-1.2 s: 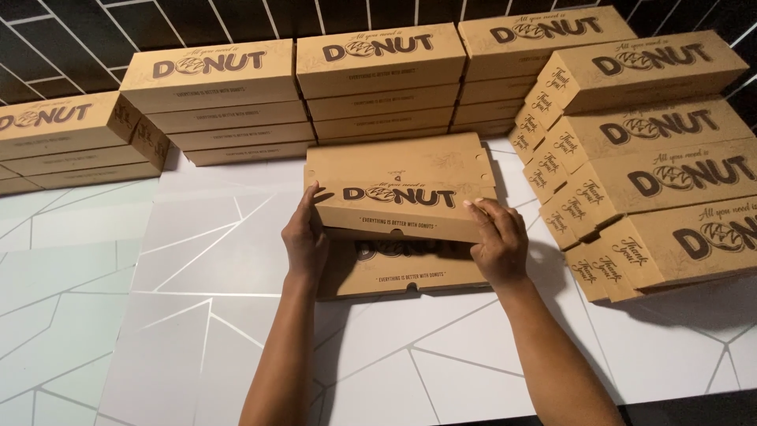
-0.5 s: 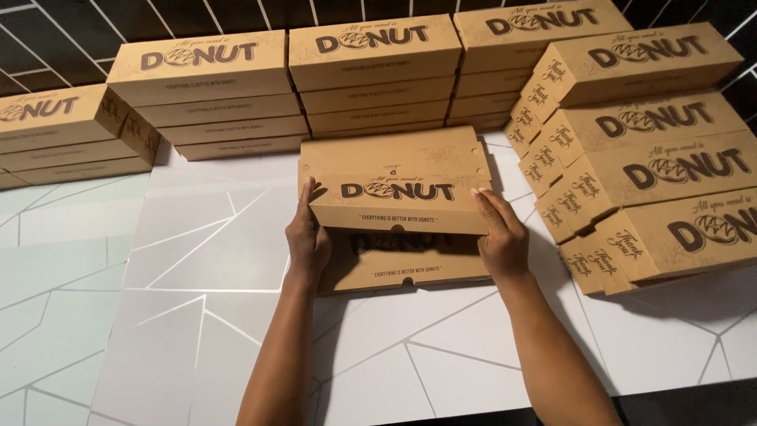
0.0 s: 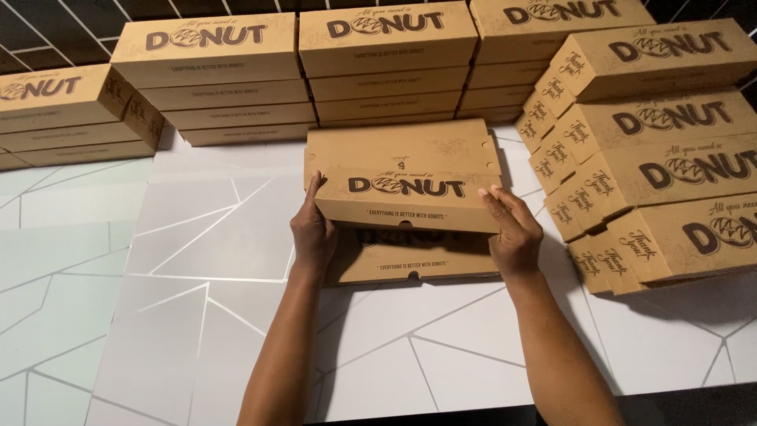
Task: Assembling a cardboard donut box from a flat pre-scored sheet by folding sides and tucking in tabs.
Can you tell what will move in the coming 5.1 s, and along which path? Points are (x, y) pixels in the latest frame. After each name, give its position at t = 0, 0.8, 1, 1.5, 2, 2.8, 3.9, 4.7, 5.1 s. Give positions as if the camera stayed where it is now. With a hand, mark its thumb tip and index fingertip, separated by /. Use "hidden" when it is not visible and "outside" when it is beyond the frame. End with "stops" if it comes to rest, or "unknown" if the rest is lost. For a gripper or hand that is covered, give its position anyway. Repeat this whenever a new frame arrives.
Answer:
brown cardboard donut box: (405, 199) (400, 204) (399, 199) (382, 190) (374, 186) (370, 187) (373, 192) (401, 210) (403, 206)
left hand: (319, 205)/(313, 172) (404, 218)/(397, 216) (492, 239)/(462, 223) (465, 216)/(455, 216) (447, 216)/(442, 217) (431, 231)/(427, 232) (434, 240)/(452, 232) (306, 216)/(316, 178) (302, 209)/(318, 175)
right hand: (500, 205)/(482, 193) (495, 207)/(495, 208) (488, 215)/(496, 210) (470, 220)/(465, 214) (464, 214)/(463, 210) (456, 224)/(456, 221) (455, 228)/(471, 219) (504, 197)/(489, 174) (504, 188)/(482, 162)

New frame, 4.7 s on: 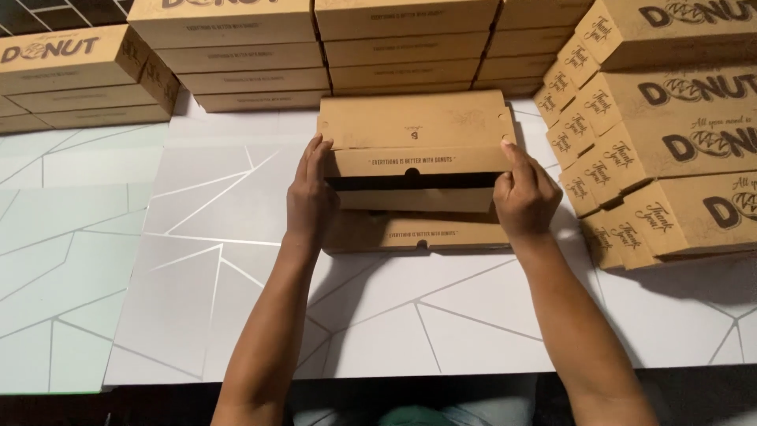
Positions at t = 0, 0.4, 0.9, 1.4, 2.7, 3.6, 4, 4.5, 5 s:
left hand: (318, 182)/(329, 143) (314, 175)/(331, 140) (317, 176)/(331, 139) (314, 198)/(328, 141) (320, 200)/(345, 154) (323, 153)/(328, 139) (303, 170)/(330, 141) (321, 207)/(341, 168) (331, 213)/(337, 168)
right hand: (518, 167)/(504, 142) (519, 158)/(497, 130) (516, 157)/(497, 127) (518, 161)/(497, 126) (525, 166)/(499, 139) (533, 152)/(515, 112) (530, 153)/(505, 115) (516, 182)/(499, 151) (513, 189)/(495, 160)

